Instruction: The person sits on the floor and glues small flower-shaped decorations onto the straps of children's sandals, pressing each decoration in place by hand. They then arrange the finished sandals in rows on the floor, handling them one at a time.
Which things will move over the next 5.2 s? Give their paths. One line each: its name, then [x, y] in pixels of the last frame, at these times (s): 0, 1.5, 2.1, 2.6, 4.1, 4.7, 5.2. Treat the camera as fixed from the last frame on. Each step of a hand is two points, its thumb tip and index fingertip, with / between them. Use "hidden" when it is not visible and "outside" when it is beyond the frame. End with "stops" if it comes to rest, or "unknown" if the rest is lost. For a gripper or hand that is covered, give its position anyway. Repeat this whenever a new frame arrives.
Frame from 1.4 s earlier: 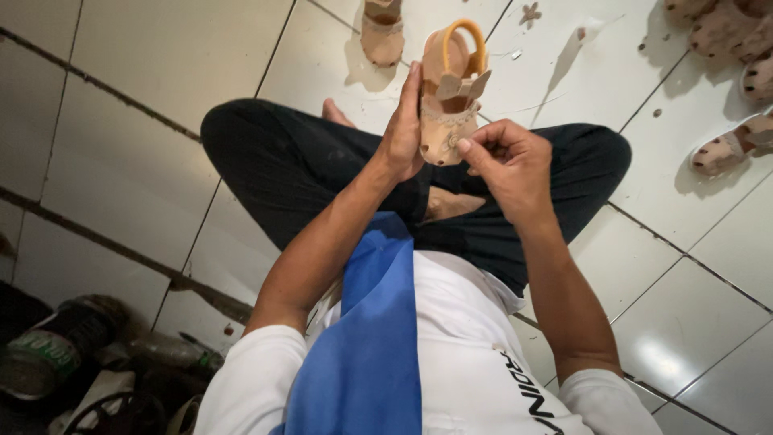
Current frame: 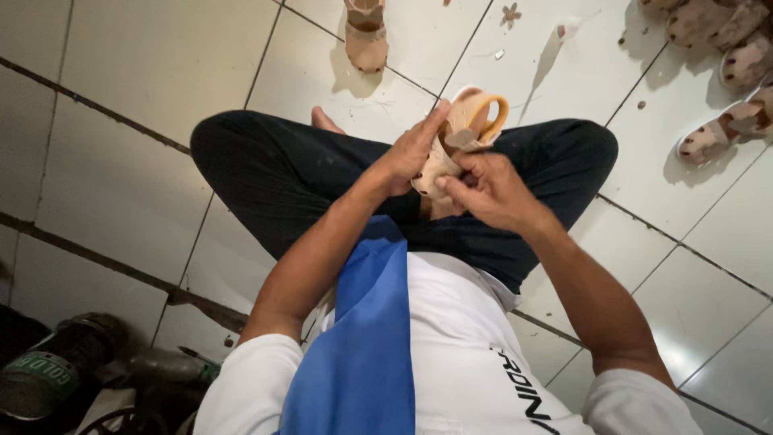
beige child's sandal: [459, 143] [466, 136] [438, 88] [437, 94] [465, 72] [457, 11] [457, 11]
beige child's sandal: [365, 31] [365, 31] [365, 31] [365, 31] [361, 38] [426, 95] [420, 115]
left hand: [442, 102]/[470, 122] [454, 95]/[479, 119] [395, 67]/[447, 73] [398, 70]/[448, 80] [374, 26]/[345, 15] [365, 63]/[401, 65] [377, 65]/[432, 73]
right hand: [438, 183]/[444, 183] [452, 177]/[453, 176] [461, 154]/[476, 110] [458, 151]/[466, 119] [454, 109]/[466, 92] [432, 132]/[441, 89] [434, 137]/[461, 86]

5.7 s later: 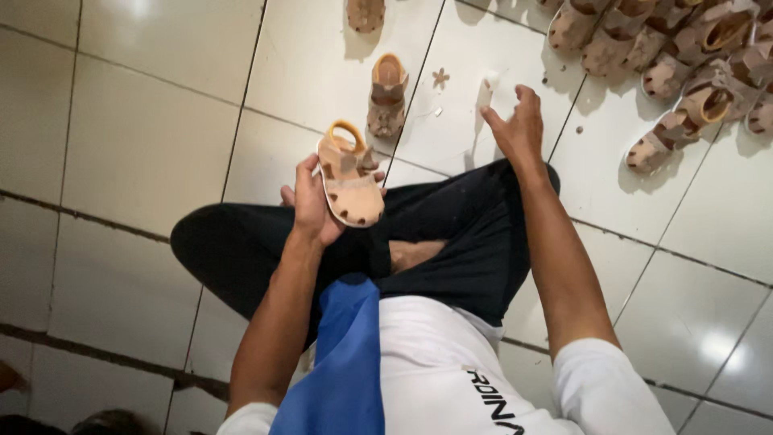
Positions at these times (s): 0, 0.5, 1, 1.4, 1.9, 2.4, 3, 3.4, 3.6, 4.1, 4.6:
beige child's sandal: [350, 175] [373, 139] [383, 128] [393, 127] [401, 129] [398, 132] [398, 135] stops
small white glue bottle: [489, 83] [501, 138] [430, 236] [388, 249] [373, 256] [360, 260] [343, 265] [341, 273] [333, 276] [318, 284] [323, 276]
left hand: [313, 156]/[359, 147] [330, 125]/[385, 117] [340, 130]/[391, 108] [349, 130]/[386, 101] [356, 128]/[402, 104] [354, 130]/[398, 106] [354, 131]/[402, 111] stops
right hand: [482, 106]/[518, 82] [509, 129]/[513, 122] [502, 194]/[509, 181] [490, 193]/[497, 179] [491, 196]/[500, 183] [493, 197]/[498, 185] [491, 199]/[497, 187] stops

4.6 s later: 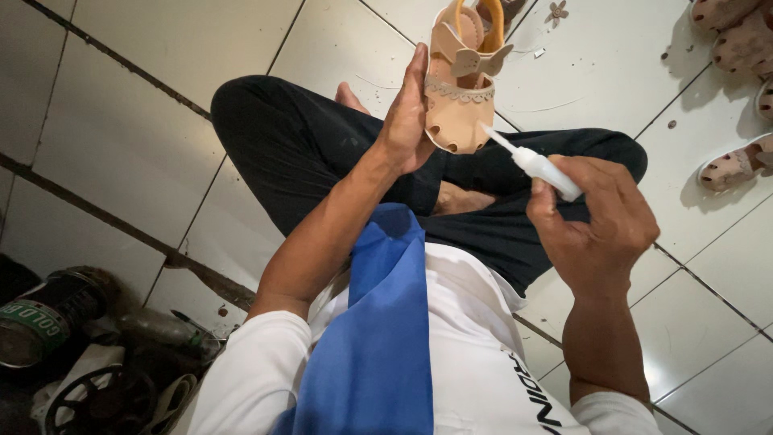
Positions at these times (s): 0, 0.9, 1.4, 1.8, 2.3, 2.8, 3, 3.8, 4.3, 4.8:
beige child's sandal: [461, 75] [427, 74] [367, 78] [375, 83] [380, 97] [408, 87] [420, 82] [462, 76] [464, 83] [461, 89]
small white glue bottle: [545, 173] [621, 140] [614, 39] stops
beige flower decoration: [556, 13] [556, 13] [556, 13] [556, 13] [547, 52] [540, 87] [535, 98] [473, 145] stops
left hand: [417, 54]/[470, 51] [381, 56]/[433, 49] [330, 52]/[392, 63] [339, 61]/[398, 67] [341, 79]/[388, 83] [369, 67]/[419, 71] [379, 60]/[433, 66] [415, 54]/[469, 56] [415, 61]/[466, 54] [416, 66]/[469, 70]
right hand: [545, 176]/[560, 162] [575, 156]/[590, 150] [562, 55]/[575, 65] [556, 87]/[572, 88] [521, 45]/[533, 41] [560, 90]/[539, 77] [541, 97]/[533, 80] [481, 144]/[488, 140] [483, 136]/[491, 136] [486, 139]/[495, 142]

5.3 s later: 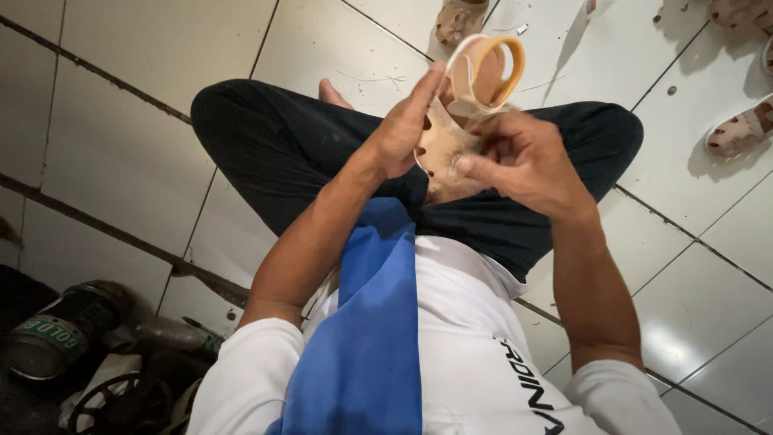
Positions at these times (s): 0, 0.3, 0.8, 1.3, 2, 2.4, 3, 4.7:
beige child's sandal: [460, 19] [460, 19] [460, 19] [460, 19] [460, 19] [460, 9] [423, 65] hidden
beige child's sandal: [465, 115] [470, 133] [467, 138] [461, 137] [549, 116] [547, 128] [513, 163] outside
beige flower decoration: [457, 27] [457, 27] [457, 27] [457, 27] [437, 13] [428, 7] outside hidden
beige flower decoration: [457, 161] [454, 167] [449, 175] hidden hidden hidden [539, 158] outside
left hand: [434, 68]/[479, 78] [449, 86]/[484, 111] [450, 86]/[483, 116] [441, 92]/[463, 129] [476, 61]/[424, 9] [418, 54]/[418, 6] outside outside
right hand: [461, 160]/[460, 134] [448, 181]/[446, 166] [460, 183]/[451, 163] [440, 174]/[440, 164] [496, 153]/[537, 118] [499, 169]/[540, 127] [482, 177]/[531, 106] [486, 206]/[514, 191]

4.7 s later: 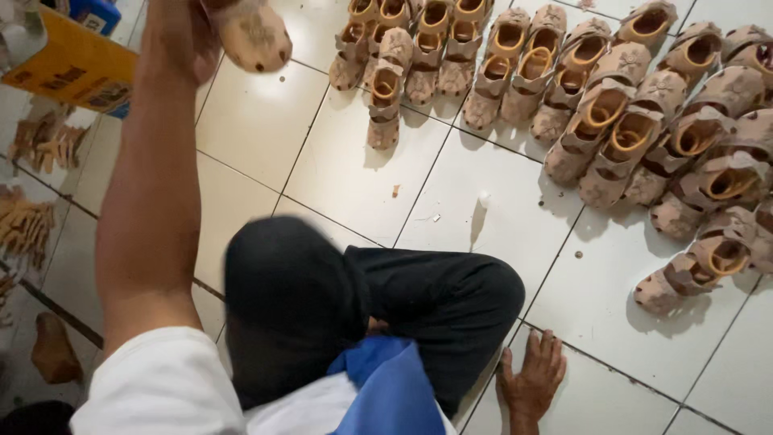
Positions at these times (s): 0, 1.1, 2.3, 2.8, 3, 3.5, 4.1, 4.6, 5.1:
beige child's sandal: hidden [311, 26] hidden outside stops
beige child's sandal: [250, 27] [351, 43] outside stops
pair of beige sandals: [386, 89] [386, 89] [411, 94] [282, 49] [268, 24] [285, 15] [296, 16] outside outside
pair of beige sandals: [353, 46] [353, 46] [353, 46] [353, 46] [353, 46] [353, 46] [353, 46] [361, 77] [279, 85]
left hand: outside [360, 34]/[372, 48] [389, 187]/[381, 161] [322, 118]/[320, 112] [329, 86]/[327, 82] [323, 70]/[311, 63] [310, 57]/[298, 47] [327, 137]/[324, 126] [333, 117]/[339, 115]
right hand: [509, 350]/[537, 333] [715, 349]/[746, 350] [463, 162]/[486, 150] [372, 121]/[368, 96] [364, 111]/[364, 54] [388, 111]/[401, 73] [389, 93]/[411, 56] [429, 141]/[445, 103] [364, 152]/[359, 114]

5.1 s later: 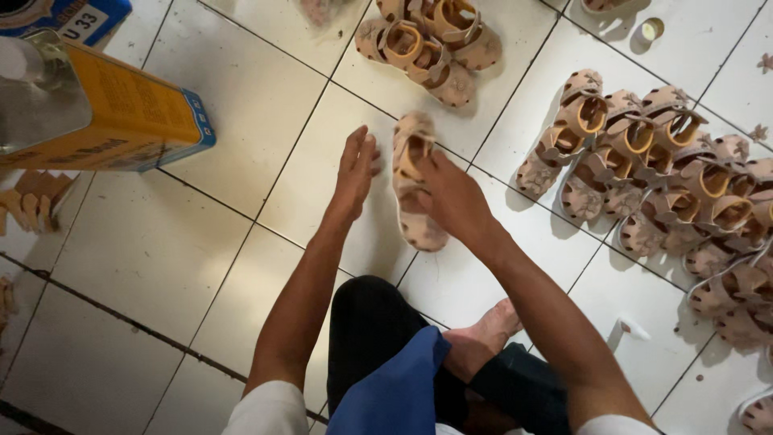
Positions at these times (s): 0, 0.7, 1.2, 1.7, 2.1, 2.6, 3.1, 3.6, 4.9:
pair of beige sandals: [417, 181] [395, 123] [403, 95] [416, 90] [416, 90] [416, 90] [416, 90] [416, 90] hidden
pair of beige sandals: [562, 133] [562, 133] [562, 133] [562, 133] [459, 180] [378, 155] [396, 117] stops
pair of beige sandals: [604, 155] [604, 155] [604, 155] [604, 155] [604, 155] [604, 155] [604, 155] [599, 150] [358, 158]
left hand: [366, 136]/[364, 126] [355, 105]/[338, 84] [341, 107]/[334, 93] [359, 154]/[348, 131] [340, 188]/[336, 173] [333, 148]/[326, 138] [318, 147]/[309, 140] [343, 144]/[332, 137] [335, 178]/[315, 151]
right hand: [412, 192]/[412, 148] [416, 184]/[435, 140] [413, 156]/[437, 112] [497, 148]/[536, 124] [455, 203]/[460, 172] [407, 201]/[428, 156] [526, 167]/[585, 145] [590, 162]/[643, 137] [410, 203]/[428, 170]

